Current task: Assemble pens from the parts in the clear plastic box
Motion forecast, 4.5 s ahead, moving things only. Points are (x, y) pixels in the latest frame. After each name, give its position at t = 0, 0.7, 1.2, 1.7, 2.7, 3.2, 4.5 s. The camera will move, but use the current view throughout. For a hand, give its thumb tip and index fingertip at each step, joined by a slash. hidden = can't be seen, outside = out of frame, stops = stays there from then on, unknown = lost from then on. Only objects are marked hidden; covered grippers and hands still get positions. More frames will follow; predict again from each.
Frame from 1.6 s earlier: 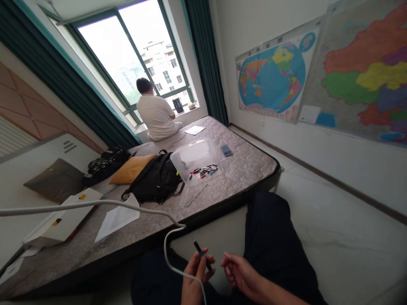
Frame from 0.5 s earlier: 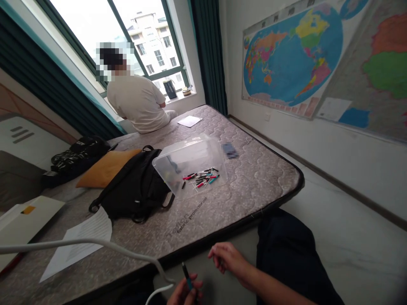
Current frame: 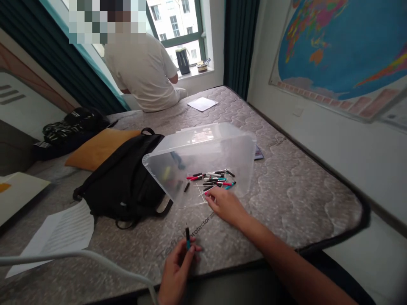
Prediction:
teal pen with black grip: (188, 241) (183, 219) (187, 217) (189, 218) (199, 220) (201, 222) (204, 224)
left hand: (193, 248)/(194, 240) (187, 223)/(188, 220) (187, 223)/(192, 223) (189, 223)/(192, 226) (197, 228)/(198, 225) (198, 230)/(198, 223) (201, 231)/(200, 223)
right hand: (207, 197)/(207, 199) (209, 176)/(206, 178) (205, 177)/(206, 178) (203, 175)/(203, 176) (217, 205)/(212, 204) (210, 213)/(209, 213) (213, 219)/(220, 228)

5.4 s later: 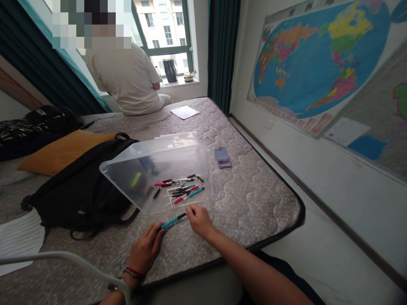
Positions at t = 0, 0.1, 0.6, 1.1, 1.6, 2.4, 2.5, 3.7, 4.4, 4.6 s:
teal pen with black grip: (172, 222) (173, 220) (175, 219) (175, 218) (172, 223) (167, 231) (167, 230) (98, 257) (113, 250) (113, 250)
small pen tip: (186, 213) (186, 213) (184, 213) hidden hidden hidden (181, 214) (108, 228) (111, 229) (111, 229)
left hand: (162, 233)/(163, 223) (162, 233)/(163, 225) (162, 230)/(160, 226) (165, 232)/(162, 228) (164, 231)/(161, 231) (167, 239)/(166, 233) (166, 238)/(166, 236) (103, 259)/(92, 261) (168, 213)/(169, 212) (167, 197)/(168, 196)
right hand: (186, 208)/(189, 219) (187, 207)/(191, 218) (185, 208)/(186, 218) (180, 214)/(180, 211) (178, 231)/(178, 227) (177, 224)/(177, 221) (175, 228)/(174, 222) (178, 232)/(175, 234) stops

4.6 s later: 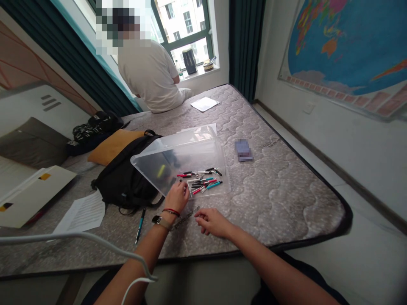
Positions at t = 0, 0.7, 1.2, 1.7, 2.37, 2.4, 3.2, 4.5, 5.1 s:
left hand: (187, 188)/(188, 187) (181, 191)/(187, 186) (182, 189)/(184, 190) (184, 207)/(183, 200) (188, 216)/(188, 208) (187, 216)/(189, 209) (195, 188)/(195, 187) (200, 192)/(200, 191) (198, 191)/(199, 189)

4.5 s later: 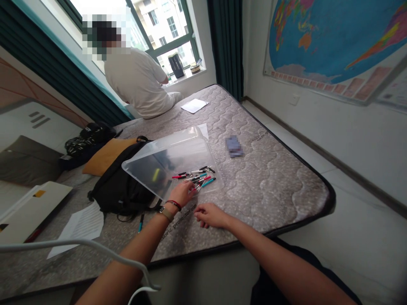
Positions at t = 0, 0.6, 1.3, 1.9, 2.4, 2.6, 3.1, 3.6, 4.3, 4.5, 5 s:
red pen barrel: hidden hidden (189, 188) (191, 195) (194, 202) (192, 204) (188, 207) (189, 208) (192, 210) (196, 204) (204, 193)
left hand: (195, 190)/(194, 189) (193, 190)/(194, 188) (193, 190)/(192, 187) (196, 189)/(195, 189) (198, 198)/(196, 203) (197, 202)/(194, 206) (187, 204)/(191, 199) (191, 206)/(195, 200) (193, 206)/(194, 204) (191, 203)/(198, 206) (196, 190)/(200, 187)
right hand: (196, 216)/(194, 217) (196, 214)/(194, 217) (196, 214)/(194, 216) (196, 214)/(194, 216) (198, 204)/(196, 197) (196, 207)/(194, 204) (195, 208)/(193, 209) (191, 209)/(189, 209) (191, 214)/(187, 211) (193, 206)/(192, 203) (201, 195)/(198, 189)

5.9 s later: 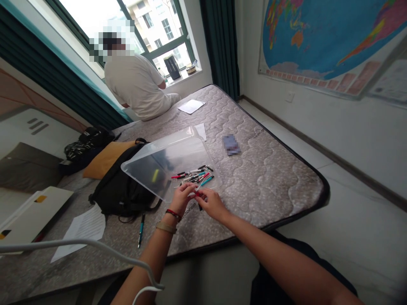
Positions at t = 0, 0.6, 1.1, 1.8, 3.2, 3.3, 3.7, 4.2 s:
red pen barrel: (198, 195) (196, 196) (192, 206) (163, 218) (166, 223) stops
left hand: (194, 185)/(195, 187) (199, 195)/(196, 194) (199, 222)/(200, 214) (165, 222)/(168, 216) (165, 227)/(167, 224) stops
right hand: (196, 197)/(195, 196) (197, 198)/(194, 197) (190, 208)/(187, 203) (196, 211)/(196, 216) (176, 186)/(174, 186) (182, 179)/(181, 179) (187, 181)/(189, 180) (180, 196)/(182, 196)

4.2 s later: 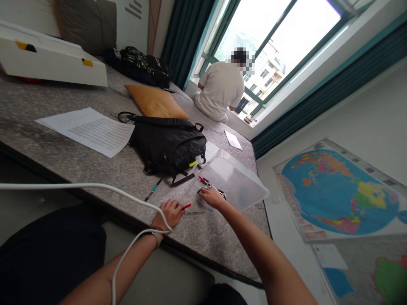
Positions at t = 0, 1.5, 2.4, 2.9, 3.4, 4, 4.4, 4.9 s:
red pen barrel: (186, 207) (185, 205) (185, 205) (185, 205) (186, 205) (185, 204) (183, 214) outside
black pen grip piece: (199, 189) (199, 189) (197, 182) (205, 186) (198, 195) (191, 198) (191, 212) (189, 239)
left hand: (185, 211)/(185, 209) (183, 209)/(184, 208) (183, 209)/(184, 207) (183, 209)/(184, 207) (183, 209)/(183, 209) (182, 209)/(182, 210) (178, 215)/(182, 214) outside
right hand: (202, 198)/(200, 199) (199, 197)/(197, 196) (198, 186)/(193, 184) (207, 186)/(207, 184) (201, 197)/(201, 194) (194, 196)/(194, 194) (193, 216)/(194, 217) outside

